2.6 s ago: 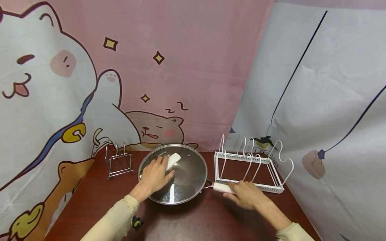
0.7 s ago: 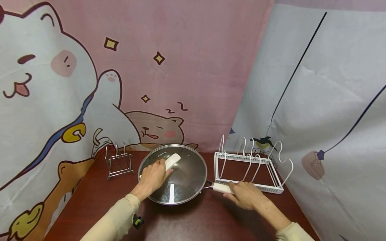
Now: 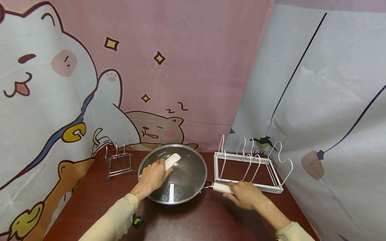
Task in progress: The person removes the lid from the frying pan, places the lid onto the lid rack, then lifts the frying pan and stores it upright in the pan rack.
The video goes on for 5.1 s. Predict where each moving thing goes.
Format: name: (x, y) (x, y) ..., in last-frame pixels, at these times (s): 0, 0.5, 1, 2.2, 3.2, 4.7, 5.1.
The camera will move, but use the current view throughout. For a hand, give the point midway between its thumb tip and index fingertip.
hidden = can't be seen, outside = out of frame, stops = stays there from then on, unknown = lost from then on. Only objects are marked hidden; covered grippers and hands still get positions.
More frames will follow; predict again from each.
glass pan lid with white handle: (173, 173) (173, 173) (174, 173) (176, 171) (175, 169) (176, 167) (177, 166)

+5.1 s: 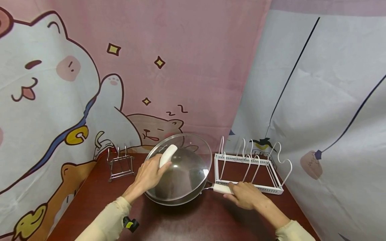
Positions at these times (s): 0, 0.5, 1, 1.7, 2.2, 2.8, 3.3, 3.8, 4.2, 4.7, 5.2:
glass pan lid with white handle: (177, 167) (178, 165) (178, 163) (177, 161) (176, 159) (175, 157) (174, 156) (173, 157) (172, 156) stops
left hand: (172, 162) (172, 161) (171, 160) (170, 158) (169, 157) (167, 156) stops

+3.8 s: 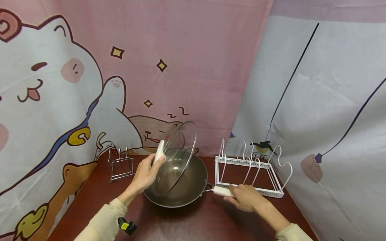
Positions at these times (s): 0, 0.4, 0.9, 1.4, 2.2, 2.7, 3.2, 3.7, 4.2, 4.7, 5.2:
glass pan lid with white handle: (174, 158) (173, 158) (172, 158) (170, 157) (170, 155) (168, 153) (166, 150) (163, 148) (161, 148) (157, 148) (153, 148)
left hand: (167, 157) (167, 158) (167, 159) (165, 159) (165, 159) (164, 157) (161, 156) (158, 155) (156, 155) (153, 153) (148, 153)

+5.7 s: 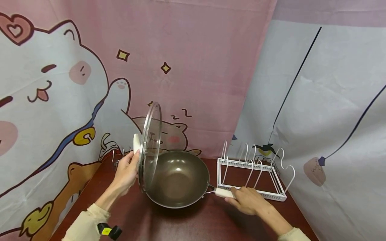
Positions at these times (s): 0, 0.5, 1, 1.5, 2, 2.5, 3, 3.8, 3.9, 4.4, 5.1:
glass pan lid with white handle: (150, 147) (140, 144) (135, 143) (135, 144) (134, 144) (131, 144) (126, 144) (119, 146) (119, 146) (113, 145) (111, 146)
left hand: (146, 153) (137, 151) (132, 151) (132, 151) (131, 152) (129, 152) (124, 152) (119, 155) (118, 155) (113, 155) (110, 156)
right hand: (233, 199) (233, 199) (232, 196) (232, 194) (223, 189) (212, 186) (196, 182) (179, 173) (176, 172) (166, 166) (151, 160)

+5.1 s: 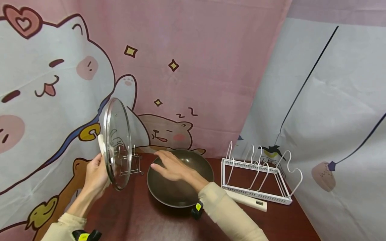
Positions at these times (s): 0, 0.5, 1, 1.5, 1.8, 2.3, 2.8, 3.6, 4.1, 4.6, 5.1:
glass pan lid with white handle: (117, 144) (113, 144) (109, 145) (108, 145) (108, 144) (111, 143) (111, 143) (111, 143) (111, 142) stops
left hand: (116, 154) (112, 154) (108, 155) (108, 154) (108, 154) (109, 153) (109, 152) (108, 150) (108, 149) (109, 149) (112, 149)
right hand: (156, 159) (149, 155) (142, 155) (139, 155) stops

